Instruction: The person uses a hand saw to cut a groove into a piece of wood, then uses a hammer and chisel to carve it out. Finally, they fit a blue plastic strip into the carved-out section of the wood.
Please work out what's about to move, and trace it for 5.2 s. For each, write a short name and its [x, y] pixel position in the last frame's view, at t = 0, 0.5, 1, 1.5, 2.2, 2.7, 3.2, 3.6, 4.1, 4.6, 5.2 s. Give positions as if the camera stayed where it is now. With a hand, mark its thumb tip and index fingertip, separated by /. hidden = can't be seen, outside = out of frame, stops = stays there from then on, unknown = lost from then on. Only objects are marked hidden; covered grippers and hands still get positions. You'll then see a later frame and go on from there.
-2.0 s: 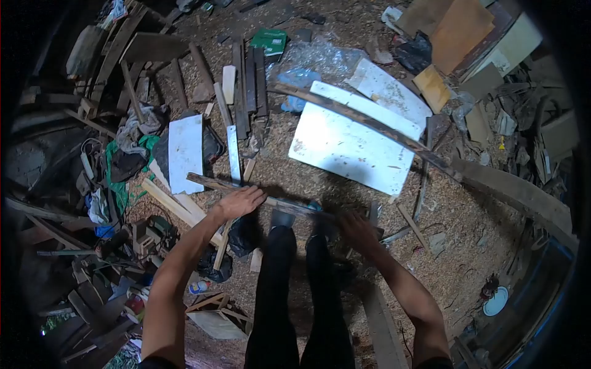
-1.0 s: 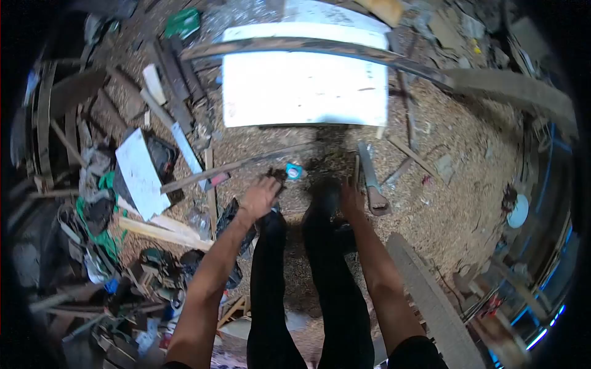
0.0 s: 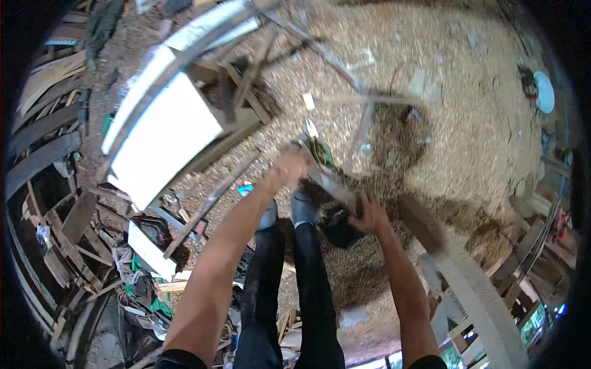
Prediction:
hand saw with wooden handle: [332, 187] [325, 227] [124, 51] [157, 62] [174, 75] [174, 68] [185, 69] [192, 73] [177, 88] [162, 78] [169, 78]
long dark wooden plank: [166, 76] [166, 76] [166, 99] [192, 87] [205, 84] [210, 82] [215, 81] [216, 79] [222, 74] [226, 72] [226, 72]
left hand: [297, 175]/[305, 166] [178, 178]/[189, 153] [142, 115]/[133, 102] [166, 96]/[158, 84] [183, 85]/[172, 72] [166, 68]/[166, 82] [169, 70]/[172, 79] [169, 71]/[170, 78] [185, 74]/[177, 75] stops
right hand: [349, 220]/[363, 192] [389, 269]/[389, 256] [169, 126]/[196, 123] [207, 121]/[224, 134] [229, 139]/[242, 154] [235, 116]/[249, 147] [253, 116]/[260, 155] [257, 112]/[263, 151] [228, 136]/[247, 159] [217, 146]/[238, 164] [225, 152]/[246, 171]

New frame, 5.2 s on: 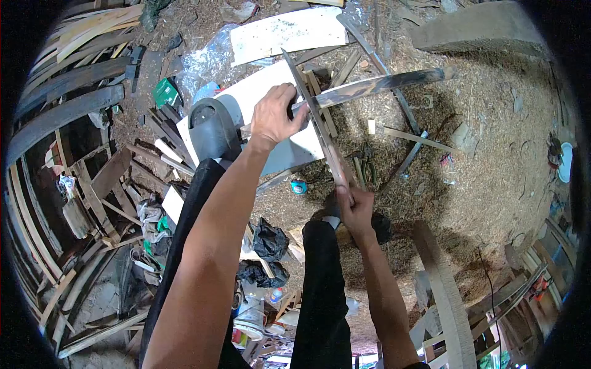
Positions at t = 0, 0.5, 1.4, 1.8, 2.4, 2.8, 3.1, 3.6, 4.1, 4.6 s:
hand saw with wooden handle: [319, 127] [322, 132] [327, 144] [326, 141] [328, 148] [317, 122] [315, 116] [315, 114] [315, 116] [320, 123]
right hand: [336, 187]/[341, 199] [338, 190]/[346, 206] [343, 203]/[343, 213] [343, 199]/[346, 208] [341, 207]/[345, 215] [329, 179]/[332, 192] [326, 176]/[330, 188] [326, 171]/[331, 185] [325, 176]/[330, 188] [329, 180]/[334, 194]

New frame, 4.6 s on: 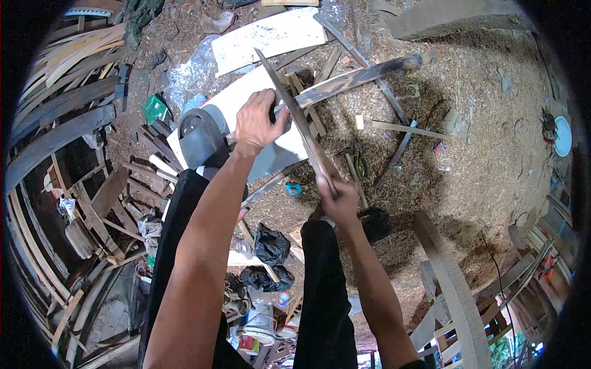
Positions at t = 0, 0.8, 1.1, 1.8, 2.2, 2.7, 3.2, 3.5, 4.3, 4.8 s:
hand saw with wooden handle: [301, 124] [309, 144] [295, 113] [291, 106] [292, 110] [290, 105] [292, 108] [308, 142] [308, 142] [296, 114]
left hand: [287, 107]/[273, 103] [286, 107]/[272, 103] [287, 108]/[273, 103] [277, 100]/[268, 98] [261, 84]/[239, 75] [267, 90]/[239, 74] stops
right hand: [316, 179]/[322, 191] [325, 198]/[333, 210] [310, 164]/[318, 179] [306, 157]/[316, 175] [306, 163]/[315, 179] [309, 162]/[314, 172] [311, 162]/[316, 171] [325, 200]/[329, 207] [325, 197]/[328, 206] [311, 171]/[317, 184]

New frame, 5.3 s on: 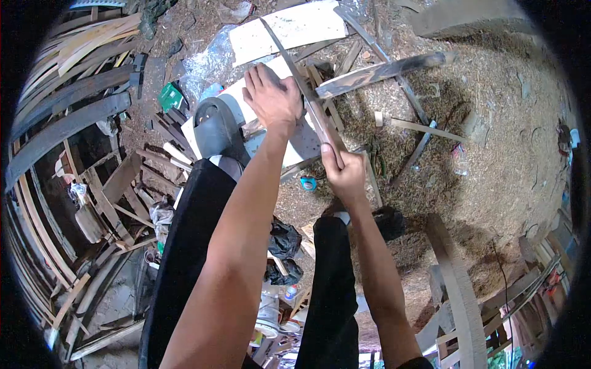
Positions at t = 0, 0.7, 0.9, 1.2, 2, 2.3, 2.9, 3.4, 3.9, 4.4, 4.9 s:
hand saw with wooden handle: [307, 94] [330, 145] [325, 134] [328, 141] [326, 134] [328, 140] [330, 146] [321, 134] [311, 107] [306, 93] [304, 89]
right hand: [320, 149]/[328, 163] [349, 209]/[352, 213] [341, 192]/[346, 202] [346, 202]/[347, 207] [342, 190]/[346, 201] [345, 201]/[346, 203] [347, 211]/[351, 220] [334, 188]/[337, 194] [321, 163]/[328, 175] [315, 140]/[321, 152] [316, 141]/[324, 156]

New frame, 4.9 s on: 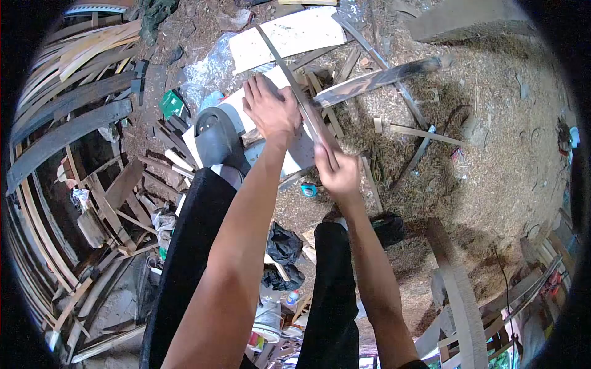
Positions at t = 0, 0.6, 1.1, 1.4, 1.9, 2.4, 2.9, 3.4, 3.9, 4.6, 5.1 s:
hand saw with wooden handle: [302, 100] [300, 97] [313, 119] [329, 153] [316, 123] [304, 103] [306, 107] [320, 134] [334, 167] [311, 116] [320, 130]
right hand: [314, 150]/[322, 165] [313, 143]/[319, 158] [328, 174]/[334, 186] [350, 224]/[355, 229] [328, 178]/[333, 191] [318, 150]/[324, 165] [321, 158]/[327, 169] [338, 190]/[341, 197] [346, 230]/[351, 236] [328, 169]/[335, 182] [335, 185]/[340, 196]

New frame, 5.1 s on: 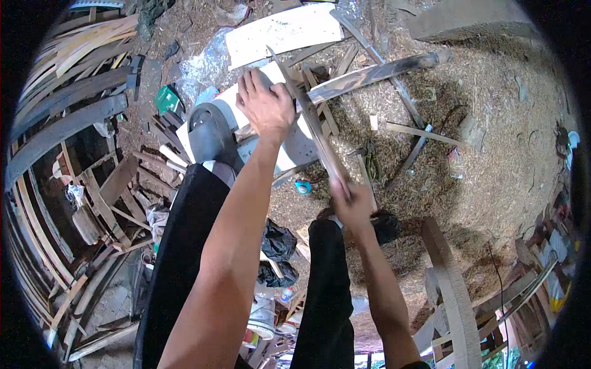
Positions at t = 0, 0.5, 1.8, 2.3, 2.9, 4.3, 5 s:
hand saw with wooden handle: [314, 127] [322, 142] [305, 114] [299, 102] [300, 105] [327, 156] [308, 117]
right hand: [329, 183]/[334, 194] [338, 195]/[342, 207] [320, 169]/[325, 181] [314, 153]/[320, 169] [313, 160]/[320, 170] [343, 218]/[348, 224] [322, 174]/[326, 182]

